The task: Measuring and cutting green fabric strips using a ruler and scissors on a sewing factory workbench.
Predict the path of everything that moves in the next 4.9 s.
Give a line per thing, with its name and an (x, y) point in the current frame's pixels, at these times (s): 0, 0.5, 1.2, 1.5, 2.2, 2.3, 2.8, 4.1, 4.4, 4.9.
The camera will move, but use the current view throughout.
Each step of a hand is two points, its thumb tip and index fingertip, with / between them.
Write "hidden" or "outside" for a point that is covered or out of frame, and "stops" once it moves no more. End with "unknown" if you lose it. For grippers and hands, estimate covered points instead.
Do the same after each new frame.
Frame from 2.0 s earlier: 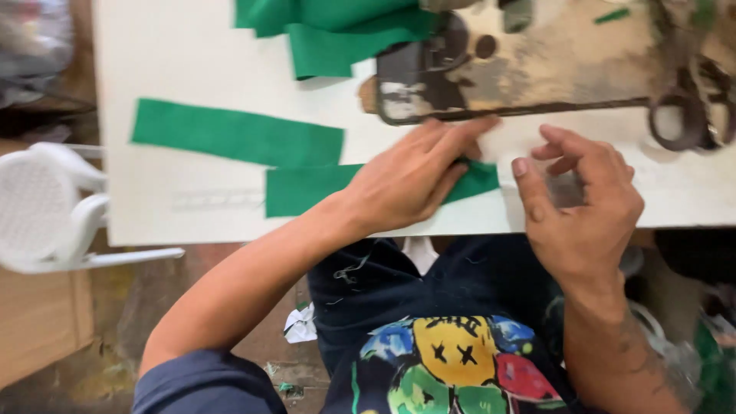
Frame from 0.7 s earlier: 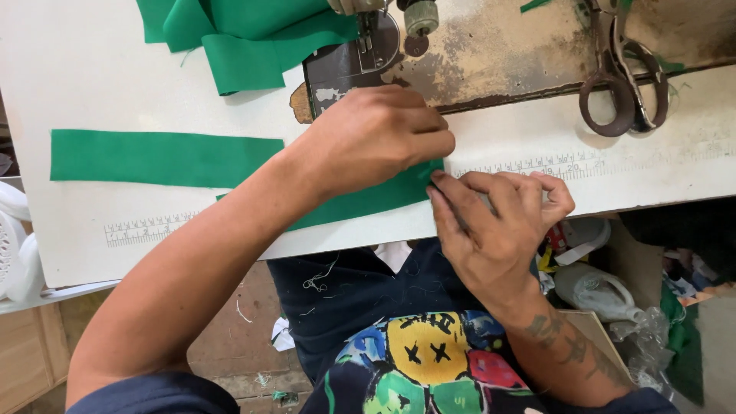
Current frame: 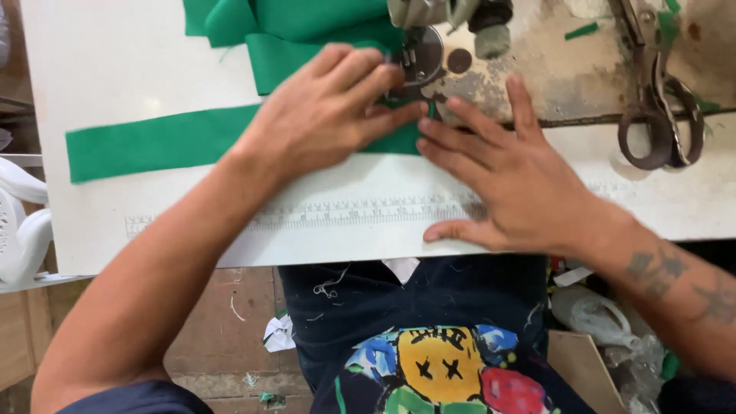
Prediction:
green fabric strip: (333, 138) (302, 110) (309, 104) (311, 105) (313, 108) (314, 108) (312, 103) (314, 88) (318, 83) (311, 86)
left hand: (391, 107)/(422, 102) (381, 130)/(395, 112) (386, 124)/(407, 95) (384, 124)/(400, 102) (380, 119)/(404, 96) (380, 120)/(406, 96) (379, 115)/(402, 96) (371, 100)/(404, 79) (372, 105)/(404, 80) (370, 82)/(403, 58)
right hand: (428, 242)/(415, 140) (430, 217)/(408, 108) (431, 213)/(406, 118) (446, 106)/(444, 77) (429, 140)/(430, 86) (428, 139)/(435, 87) (431, 115)/(427, 77) (583, 84)/(594, 56) (416, 137)/(408, 78) unknown

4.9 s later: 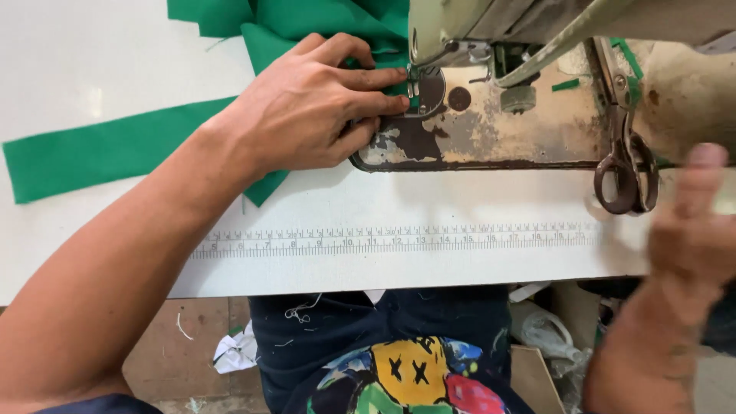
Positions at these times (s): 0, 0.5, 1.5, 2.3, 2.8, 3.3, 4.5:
green fabric strip: (311, 115) (296, 100) hidden hidden hidden hidden hidden
long green fabric strip: (129, 145) (129, 145) (100, 196) (119, 171) (24, 123) outside (351, 218)
short folded green fabric strip: hidden hidden hidden hidden (146, 157) (159, 143) (159, 143)
left hand: (373, 117)/(407, 97) (374, 122)/(391, 76) (223, 193)/(204, 201) (214, 179)/(191, 170) outside outside (446, 176)/(459, 183)

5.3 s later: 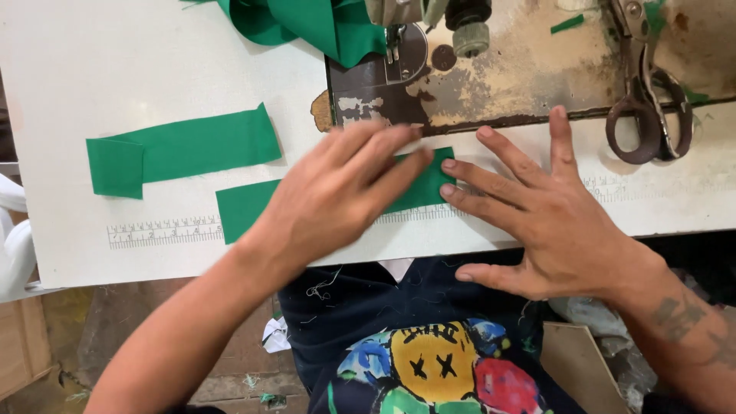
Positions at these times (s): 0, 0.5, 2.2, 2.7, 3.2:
long green fabric strip: (336, 195) (296, 115) (299, 109) (294, 91) (296, 86)
left hand: (400, 172)/(427, 151) (368, 126)/(388, 96) (358, 95)/(381, 74) (359, 101)/(383, 71) (356, 86)/(384, 61)
right hand: (456, 278)/(438, 186) (423, 201)/(395, 106) (517, 21)/(472, 59) (437, 92)/(464, 72) outside

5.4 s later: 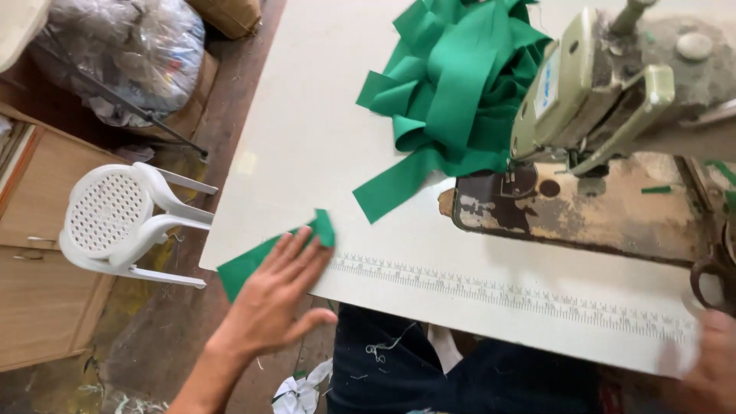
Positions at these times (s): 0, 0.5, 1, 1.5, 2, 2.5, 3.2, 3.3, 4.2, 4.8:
short folded green fabric strip: (274, 255) (469, 267) (486, 266) (490, 265) (489, 264) (482, 265) (479, 263) (484, 263) (452, 220) (454, 192)
left hand: (337, 315)/(333, 242) (504, 262)/(533, 245) (546, 258)/(555, 268) (543, 256)/(561, 269) (536, 252)/(562, 265) (521, 256)/(556, 263) (526, 257)/(544, 252) (509, 254)/(546, 252) (473, 246)/(513, 228) (486, 214)/(508, 199)

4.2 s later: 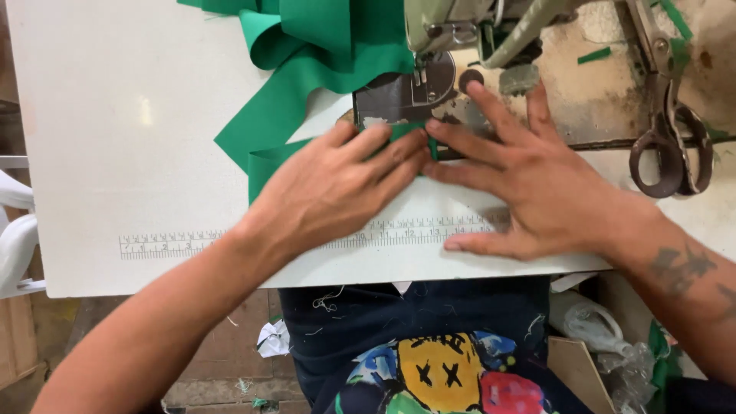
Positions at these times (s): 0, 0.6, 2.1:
short folded green fabric strip: (342, 161) (340, 125) (339, 98)
left hand: (384, 180)/(425, 148) (387, 137)/(412, 111) (382, 119)/(412, 98)
right hand: (453, 249)/(420, 166) (455, 140)/(420, 124) outside

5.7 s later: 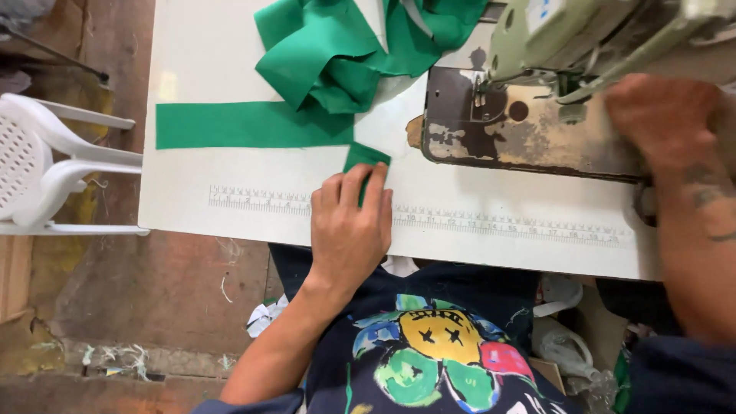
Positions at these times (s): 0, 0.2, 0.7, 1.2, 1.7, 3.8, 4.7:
long green fabric strip: (255, 124) (255, 124) (255, 124) (255, 171) (259, 165) hidden hidden
short folded green fabric strip: (362, 173) (367, 176) (367, 179) (355, 235) (364, 247) hidden hidden
pile of green fabric strips: (357, 46) (357, 46) (357, 46) (362, 106) (346, 123) hidden (363, 164)
large metal scissors: (646, 198) (646, 198) (510, 212) (505, 223) (464, 207) (485, 308) (503, 256)
left hand: (385, 188)/(383, 166) (385, 191)/(385, 172) (385, 194)/(380, 170) (375, 228)/(365, 209) (387, 228)/(370, 192) unknown
right hand: (642, 98)/(652, 101) (645, 143)/(660, 144) (457, 203)/(482, 203) (474, 227)/(501, 222) (436, 223)/(457, 216) (401, 315)/(384, 254) (439, 254)/(474, 252)

